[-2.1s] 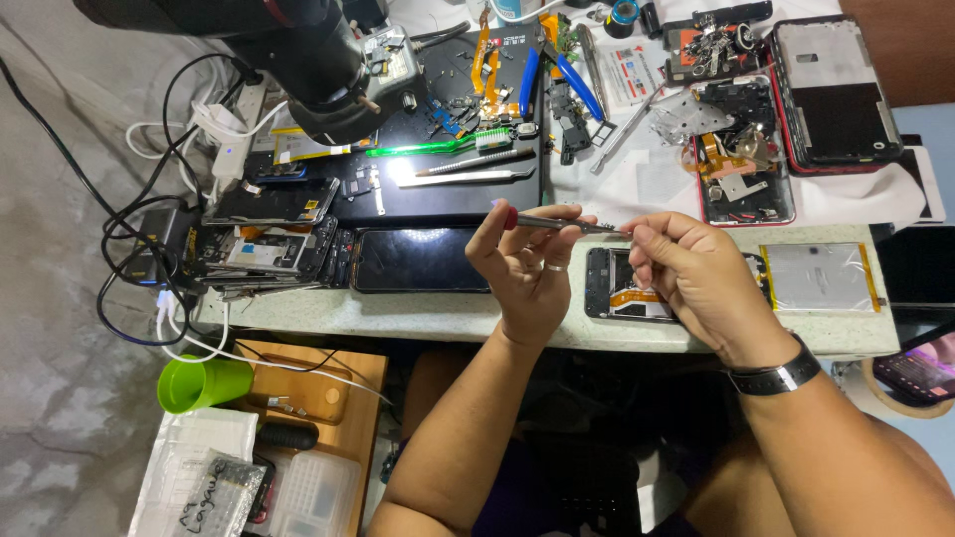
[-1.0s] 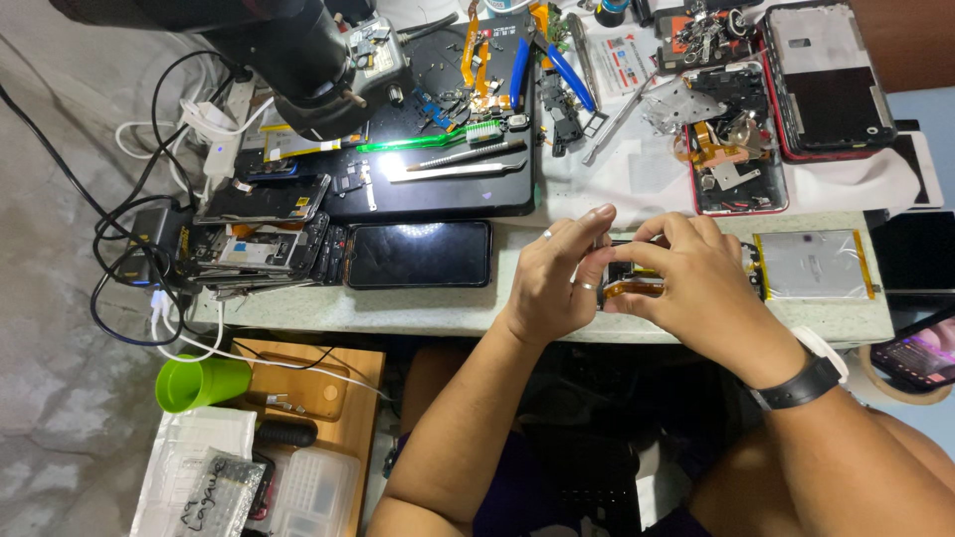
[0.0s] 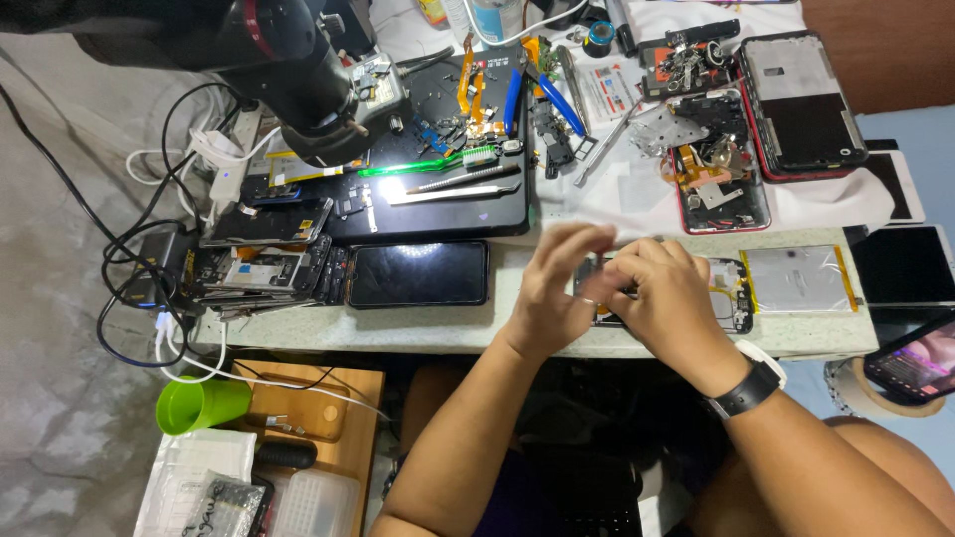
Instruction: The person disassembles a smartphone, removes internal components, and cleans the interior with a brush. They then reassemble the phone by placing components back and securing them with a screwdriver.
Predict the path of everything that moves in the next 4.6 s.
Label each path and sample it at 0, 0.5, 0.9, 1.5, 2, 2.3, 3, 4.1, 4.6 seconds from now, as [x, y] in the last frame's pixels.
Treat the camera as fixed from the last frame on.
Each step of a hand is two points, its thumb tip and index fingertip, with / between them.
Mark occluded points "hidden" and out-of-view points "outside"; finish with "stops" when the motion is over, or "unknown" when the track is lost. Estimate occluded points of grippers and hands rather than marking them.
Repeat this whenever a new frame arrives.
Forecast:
precision screwdriver with red cap: [600, 258] [597, 262] [604, 265] [611, 268] [593, 264] [615, 266] [521, 227] [534, 233] [538, 235]
left hand: [613, 271]/[602, 234] [599, 259]/[604, 225] [614, 283]/[608, 248] [613, 280]/[611, 245] [606, 263]/[602, 229] [612, 269]/[620, 238] [515, 226]/[475, 206] [545, 235]/[492, 222] [547, 238]/[493, 225]
right hand: [595, 296]/[605, 279] [601, 299]/[608, 279] [602, 298]/[605, 277] [602, 297]/[606, 278] [598, 301]/[605, 280] [602, 299]/[608, 278] [608, 275]/[611, 257] [594, 256]/[601, 245] [593, 256]/[600, 254]

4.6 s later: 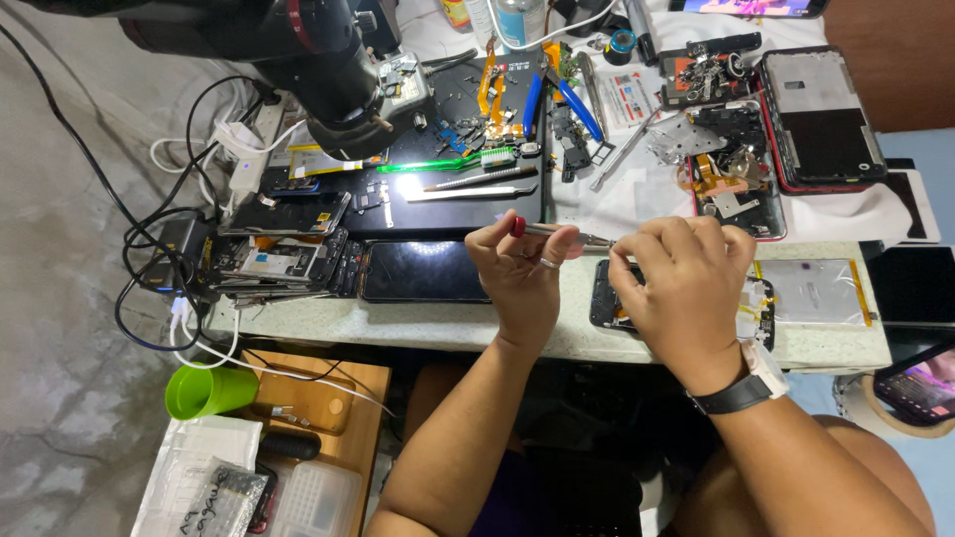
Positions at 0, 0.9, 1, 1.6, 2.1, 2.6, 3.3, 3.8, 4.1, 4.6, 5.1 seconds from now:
left hand: [570, 237]/[517, 221] [542, 236]/[497, 216] [542, 237]/[496, 217] [549, 240]/[503, 218] [549, 241]/[502, 220] [557, 247]/[507, 228] [551, 241]/[502, 221] [550, 242]/[501, 223] [550, 242]/[504, 223] [556, 241]/[509, 221] [550, 242]/[501, 222]
right hand: [616, 257]/[624, 255] [650, 235]/[641, 243] [649, 234]/[639, 242] [647, 236]/[639, 240] [646, 237]/[638, 242] [645, 235]/[637, 238] [633, 239]/[634, 240] [635, 239]/[638, 239] [635, 240]/[638, 240] [639, 239]/[638, 240] [644, 237]/[637, 239]

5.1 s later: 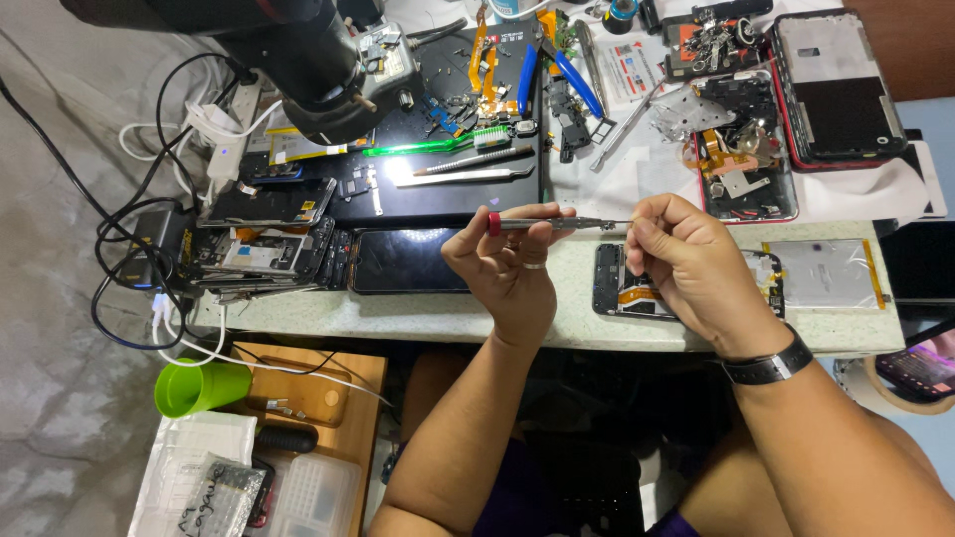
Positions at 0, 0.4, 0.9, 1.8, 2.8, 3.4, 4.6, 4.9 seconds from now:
precision screwdriver with red cap: [554, 224] [555, 224] [555, 223] [600, 220] stops
left hand: [543, 229]/[491, 210] [547, 232]/[494, 212] [561, 234]/[501, 212] [601, 230]/[610, 187] [602, 224]/[599, 180] [605, 227]/[603, 189] [605, 231]/[603, 193] [610, 235]/[592, 185]
right hand: [643, 221]/[635, 224] [644, 221]/[636, 225] [639, 223]/[632, 224] [604, 319]/[614, 268] [601, 321]/[617, 267] [603, 322]/[619, 268] [600, 319]/[615, 252] [599, 319]/[615, 253]

